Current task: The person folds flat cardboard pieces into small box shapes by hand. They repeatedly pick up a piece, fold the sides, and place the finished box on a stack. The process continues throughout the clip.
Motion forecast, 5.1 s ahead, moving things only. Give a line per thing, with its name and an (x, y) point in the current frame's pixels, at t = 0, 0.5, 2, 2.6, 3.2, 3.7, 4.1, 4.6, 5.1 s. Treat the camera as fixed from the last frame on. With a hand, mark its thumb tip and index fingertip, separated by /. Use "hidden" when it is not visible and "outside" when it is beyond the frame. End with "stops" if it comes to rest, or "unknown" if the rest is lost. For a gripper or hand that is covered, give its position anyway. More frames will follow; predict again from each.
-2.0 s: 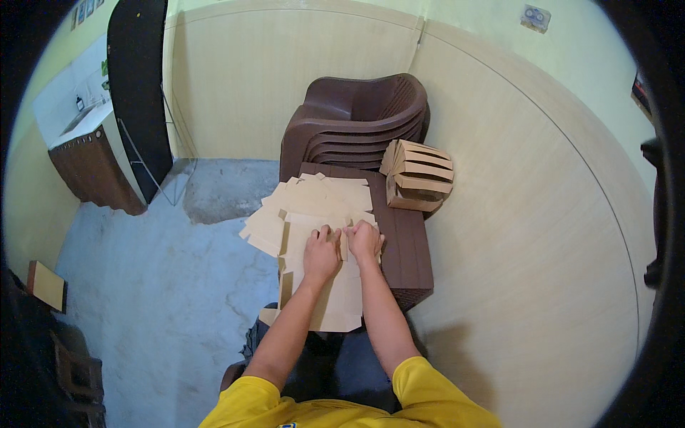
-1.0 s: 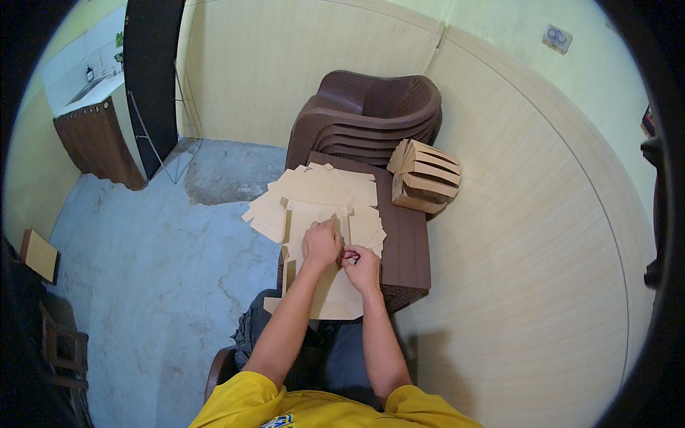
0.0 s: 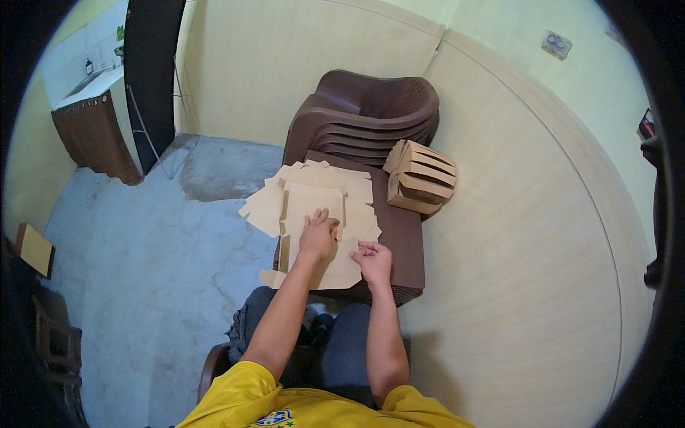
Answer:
brown cardboard box blank: (312, 233) (310, 234) (309, 228) (305, 219) (306, 229) (301, 225) (301, 221) (301, 224) (304, 228)
left hand: (334, 232)/(337, 223) (332, 223)/(333, 215) (325, 244)/(326, 227) (311, 238)/(315, 213) (354, 270)/(346, 253) (330, 251)/(327, 251) (331, 254)/(329, 247) (329, 259)/(330, 253) (332, 267)/(332, 258)
right hand: (350, 248)/(356, 243) (337, 261)/(335, 248) (336, 252)/(347, 248) (318, 257)/(342, 242) (349, 240)/(345, 242) (343, 243)/(343, 248) (338, 247)/(333, 253) (333, 255)/(334, 257) (338, 254)/(343, 254)

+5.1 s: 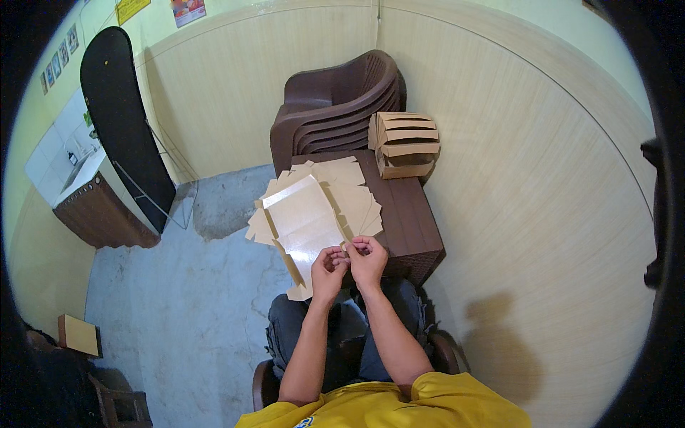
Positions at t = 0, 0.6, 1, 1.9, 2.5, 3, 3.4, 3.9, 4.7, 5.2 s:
brown cardboard box blank: (306, 229) (297, 236) (288, 239) (291, 239) (297, 240) (297, 243) (296, 247) (296, 267) (296, 275) (294, 276)
left hand: (344, 257)/(342, 249) (340, 249)/(342, 249) (339, 249)/(341, 248) (340, 248)/(338, 243) (332, 295)/(327, 263) (329, 261)/(328, 259) (339, 269)/(339, 262) (340, 246)/(338, 239) (335, 254)/(333, 242) (334, 251)/(336, 250)
right hand: (346, 243)/(352, 241) (346, 246)/(350, 242) (345, 249)/(345, 246) (342, 248)/(344, 242) (353, 216)/(353, 209) (349, 263)/(347, 257) (347, 260)/(342, 239) (344, 252)/(354, 225) (340, 248)/(350, 242) (339, 251)/(350, 246)

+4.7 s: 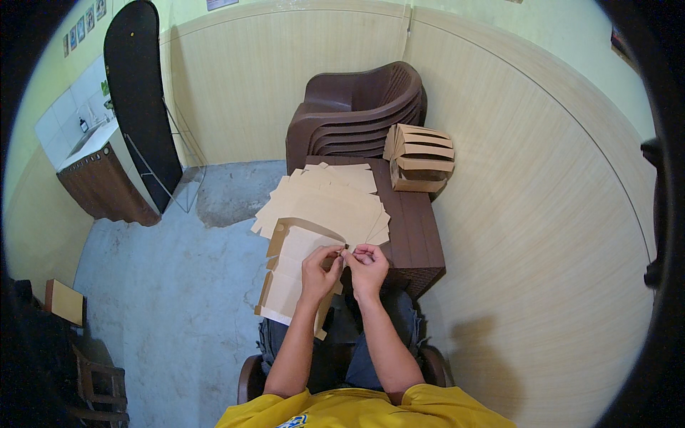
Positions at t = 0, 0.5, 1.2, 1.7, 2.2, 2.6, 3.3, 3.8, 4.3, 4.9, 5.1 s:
brown cardboard box blank: (299, 273) (296, 273) (301, 283) (305, 284) stops
left hand: (340, 257)/(340, 245) (340, 254)/(341, 253) (335, 250)/(335, 245) (335, 260)/(331, 241) (346, 283)/(334, 279) (331, 271)/(332, 269) (325, 265)/(330, 264) (327, 263)/(332, 266) (325, 263)/(331, 266) (329, 262)/(332, 260) (331, 263)/(330, 259)
right hand: (345, 251)/(356, 247) (344, 255)/(355, 251) (337, 256)/(340, 251) (338, 267)/(334, 246) (341, 259)/(341, 256) (339, 269)/(339, 255) (337, 264)/(339, 252) (336, 263)/(340, 255) (336, 262)/(340, 255) (335, 266)/(336, 259) (334, 267)/(336, 261)

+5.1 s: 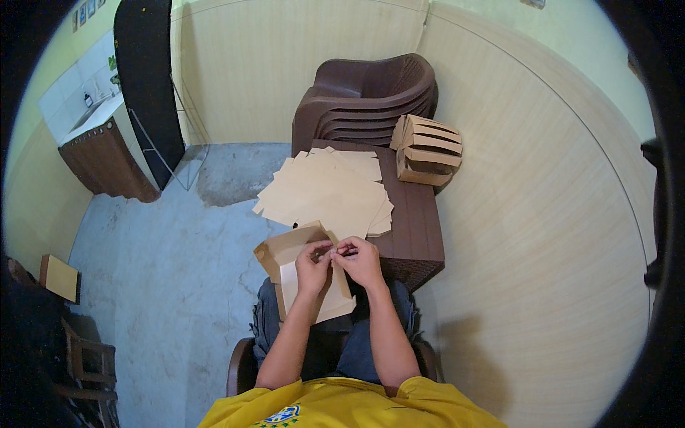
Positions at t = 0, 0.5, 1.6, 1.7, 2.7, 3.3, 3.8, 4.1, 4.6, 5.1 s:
brown cardboard box blank: (304, 272) (346, 252) (362, 254) (362, 251) (369, 242) (335, 232) (336, 237) (337, 246) (337, 246) (332, 250)
left hand: (331, 248)/(330, 244) (295, 250)/(280, 235) (349, 266)/(348, 252) (349, 263)/(346, 251) (373, 278)/(363, 270) (348, 224)/(338, 222) (357, 235)/(354, 230) (363, 243)/(360, 235) (362, 246)/(355, 235) (363, 250)/(354, 231)
right hand: (335, 253)/(337, 247) (383, 230)/(384, 225) (360, 228)/(360, 233) (358, 227)/(358, 231) (386, 233)/(391, 228) (346, 274)/(362, 291) (370, 250)/(377, 244) (376, 245)/(377, 247) (375, 247)/(379, 251) (368, 249)/(372, 247)

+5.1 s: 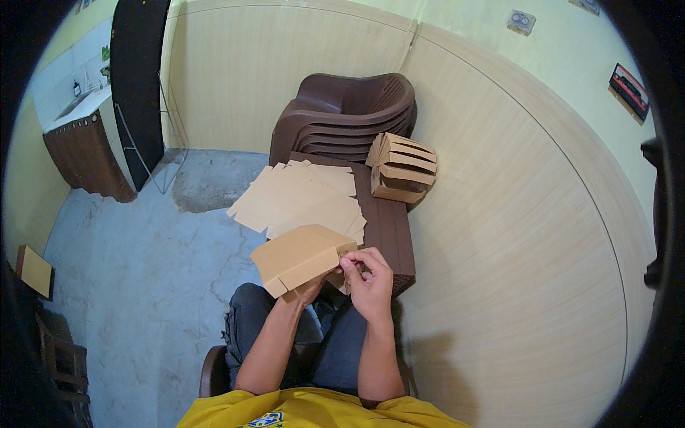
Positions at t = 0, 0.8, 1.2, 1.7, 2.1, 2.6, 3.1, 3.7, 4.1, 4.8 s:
brown cardboard box blank: (306, 260) (309, 232) (315, 238) (323, 244) (304, 247) (300, 235) (301, 241) stops
left hand: (337, 261)/(328, 242) (345, 274)/(347, 264) (339, 284)/(337, 281) (347, 279)/(353, 259) (347, 257)/(342, 247) (330, 253)/(331, 247) (327, 258)/(323, 251) (332, 263)/(330, 254) stops
right hand: (342, 260)/(345, 257) (340, 272)/(363, 238) (340, 264)/(355, 240) (373, 251)/(375, 239) (347, 264)/(346, 245) (341, 265)/(346, 252) (342, 264)/(354, 253) (343, 261)/(360, 258) (343, 261)/(359, 260) (340, 261)/(353, 263)

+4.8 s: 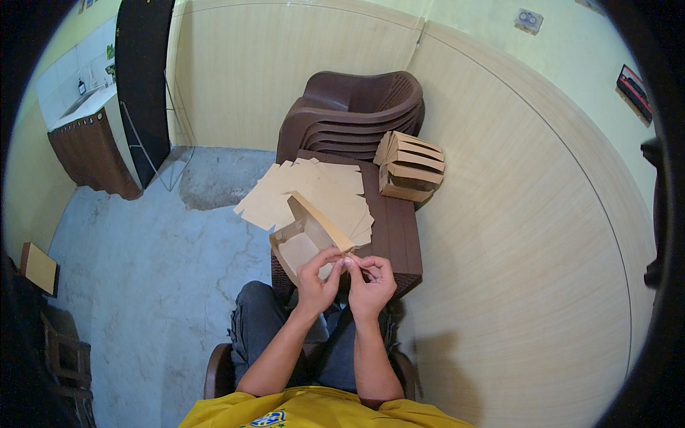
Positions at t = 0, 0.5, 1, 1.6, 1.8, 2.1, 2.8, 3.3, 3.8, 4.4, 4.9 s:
brown cardboard box blank: (308, 240) (309, 238) (307, 246) (307, 247) (306, 244) (306, 248) (296, 270) (306, 293) (348, 280) (347, 280) (358, 270)
left hand: (341, 261)/(339, 252) (339, 257)/(342, 252) (340, 261)/(342, 254) (343, 256)/(348, 249) (344, 254)/(349, 246) (346, 253)/(348, 244) (343, 258)/(342, 255) (343, 274)/(336, 262) (358, 308)/(355, 299) (316, 267)/(321, 251) (328, 259)/(333, 248)
right hand: (349, 259)/(362, 261) (350, 258)/(365, 260) (349, 264)/(363, 263) (351, 262)/(355, 258) (351, 260)/(354, 256) (353, 257)/(355, 251) (349, 258)/(352, 250) (361, 260)/(361, 256) (392, 253)/(393, 245) (394, 253)/(396, 249) (348, 252)/(348, 255)

